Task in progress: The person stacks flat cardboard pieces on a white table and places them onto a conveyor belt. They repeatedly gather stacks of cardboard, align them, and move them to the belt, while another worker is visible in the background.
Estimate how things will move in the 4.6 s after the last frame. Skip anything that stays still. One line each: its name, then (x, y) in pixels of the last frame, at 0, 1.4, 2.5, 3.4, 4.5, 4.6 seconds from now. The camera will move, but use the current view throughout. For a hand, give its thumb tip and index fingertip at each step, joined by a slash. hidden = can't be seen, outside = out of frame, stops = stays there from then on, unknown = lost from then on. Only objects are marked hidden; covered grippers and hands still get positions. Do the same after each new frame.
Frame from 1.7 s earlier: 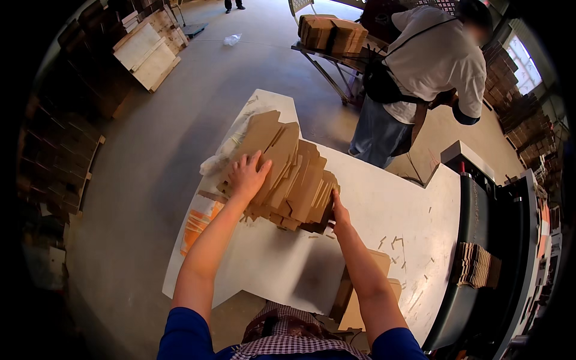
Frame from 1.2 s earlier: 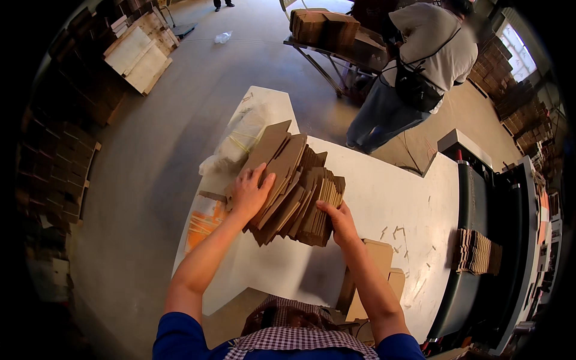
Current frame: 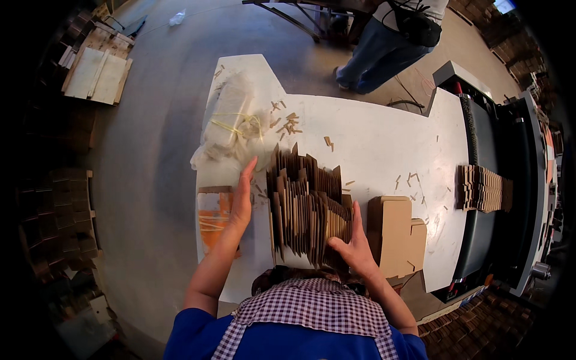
large stack of brown cardboard blanks: (308, 209) (298, 232) (252, 113) (262, 114) stops
small stack of brown cardboard blanks: (396, 236) (396, 236) (396, 236) (390, 233) (404, 206) (404, 206)
bundle of brown cardboard blanks: (482, 189) (482, 189) (482, 189) (482, 189) (497, 197) (497, 195)
left hand: (254, 179)/(265, 166) (251, 205)/(253, 198) (198, 100)/(191, 96) (376, 234)/(361, 215) (444, 173)/(437, 175) (444, 174)/(436, 175)
right hand: (325, 241)/(357, 203) (335, 246)/(341, 234) (283, 118)/(299, 113) (408, 238)/(398, 233) (491, 205)/(494, 205) (490, 204)/(494, 203)

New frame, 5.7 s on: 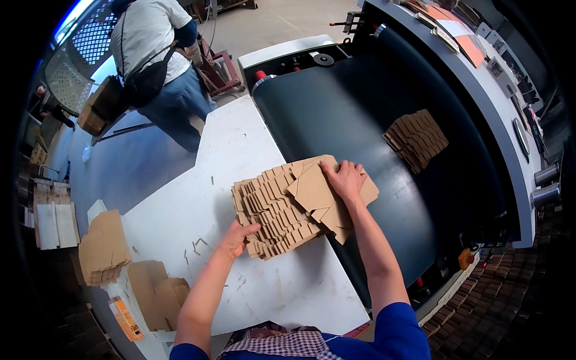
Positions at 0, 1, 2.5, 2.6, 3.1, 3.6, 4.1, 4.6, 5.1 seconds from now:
small stack of brown cardboard blanks: (157, 294) (157, 294) hidden hidden hidden hidden hidden (166, 274) (157, 240)
bundle of brown cardboard blanks: (297, 205) (258, 293) (131, 302) (139, 303) (134, 300) (138, 292) (154, 294) (151, 285) (142, 249)
left hand: (258, 225)/(257, 212) (246, 253)/(289, 253) (150, 318)/(128, 299) (153, 314)/(134, 298) (163, 307)/(148, 287) (165, 307)/(151, 291) (151, 309)/(137, 292) (145, 289)/(141, 275) (132, 259)/(136, 248)
right hand: (326, 163)/(343, 167) (302, 284)/(301, 279) (172, 283)/(161, 287) (174, 285)/(169, 288) (135, 320)/(127, 298) (142, 320)/(135, 301) (192, 277)/(203, 288) (170, 277)/(190, 266) (166, 247)/(181, 236)

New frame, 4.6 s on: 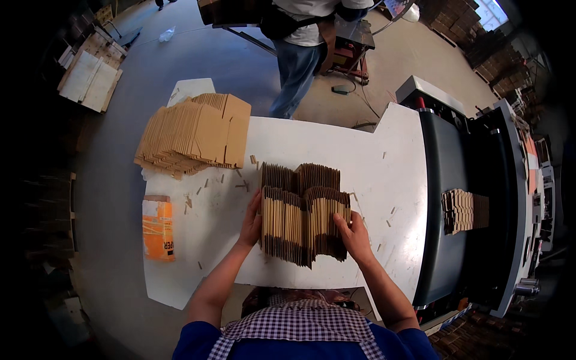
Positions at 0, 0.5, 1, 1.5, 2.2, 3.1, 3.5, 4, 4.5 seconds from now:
large stack of brown cardboard blanks: (195, 133) (195, 133) (195, 133) (195, 133) (213, 133) (284, 242) (284, 248) stops
small stack of brown cardboard blanks: (324, 211) (336, 175) (343, 135) (331, 136) hidden hidden hidden hidden hidden
bundle of brown cardboard blanks: (284, 214) (296, 171) (303, 133) (285, 134) (285, 134) hidden hidden hidden hidden
left hand: (261, 214)/(260, 195) (276, 174)/(275, 163) (297, 134)/(294, 119) (244, 128)/(234, 116) (191, 128)/(194, 128) (276, 192)/(306, 211) (257, 198)/(280, 196) (249, 246)/(247, 227) (253, 249)/(246, 229)
right hand: (336, 218)/(347, 215) (348, 187)/(345, 183) (360, 137)/(352, 140) (352, 155)/(360, 145) (233, 114)/(245, 116) (316, 245)/(321, 228) (299, 260)/(323, 234) (289, 273)/(325, 235) (294, 271)/(326, 234)

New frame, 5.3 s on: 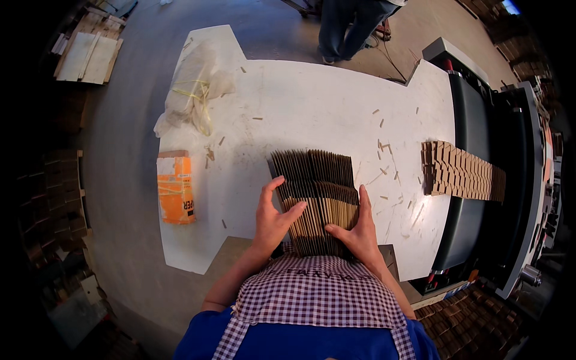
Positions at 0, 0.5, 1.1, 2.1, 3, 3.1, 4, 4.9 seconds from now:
left hand: (300, 204)/(283, 181) (305, 204)/(284, 178) (310, 208)/(315, 193) (325, 211)/(321, 198) (331, 212)/(336, 201) (332, 212)/(337, 201) (338, 220)/(346, 208) (343, 224)/(350, 205)

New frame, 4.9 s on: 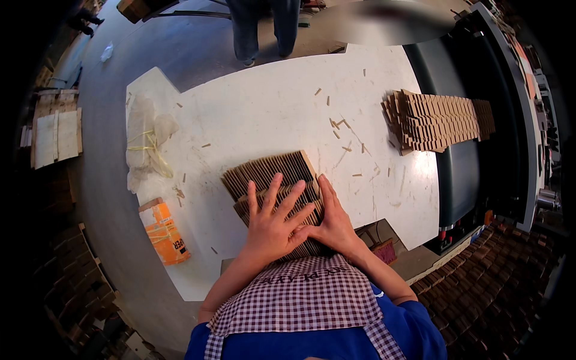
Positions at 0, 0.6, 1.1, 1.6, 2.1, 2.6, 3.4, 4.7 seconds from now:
large stack of brown cardboard blanks: (274, 200) (288, 191) (174, 115) (160, 113) (161, 119) stops
bundle of brown cardboard blanks: (435, 121) (435, 121) (435, 121) (435, 121) (435, 121) (439, 117) (429, 126) (393, 185)
left hand: (305, 225)/(305, 203) (250, 205)/(244, 191) (122, 128)/(139, 126) (137, 145)/(136, 131) (374, 132)/(365, 133) (375, 119)/(367, 127) (396, 116)/(386, 118) (410, 129)/(413, 141)
right hand: (300, 227)/(326, 177) (314, 183)/(310, 178) (168, 96)/(185, 97) (192, 135)/(200, 118) (415, 177)/(412, 174) (465, 129)/(471, 127) (451, 105)/(454, 112) (409, 186)/(397, 183)

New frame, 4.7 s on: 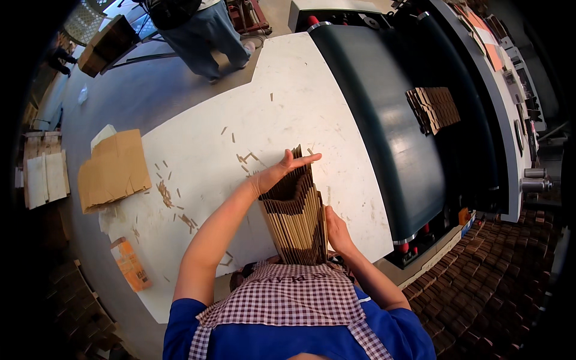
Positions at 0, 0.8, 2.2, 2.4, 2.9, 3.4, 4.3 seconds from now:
bundle of brown cardboard blanks: (295, 214) (292, 224) (223, 217) (223, 214) (235, 214) (199, 222) (175, 140)
left hand: (289, 155)/(319, 161) (260, 208)/(255, 195) (259, 226)/(249, 207) (260, 227)/(252, 208) (253, 222)/(238, 203) (191, 225)/(182, 212) (161, 145)/(166, 136)
right hand: (326, 210)/(321, 206) (325, 227)/(327, 220) (236, 228)/(231, 207) (235, 228)/(230, 207) (281, 189)/(281, 198) (220, 227)/(232, 216) (196, 126)/(206, 128)

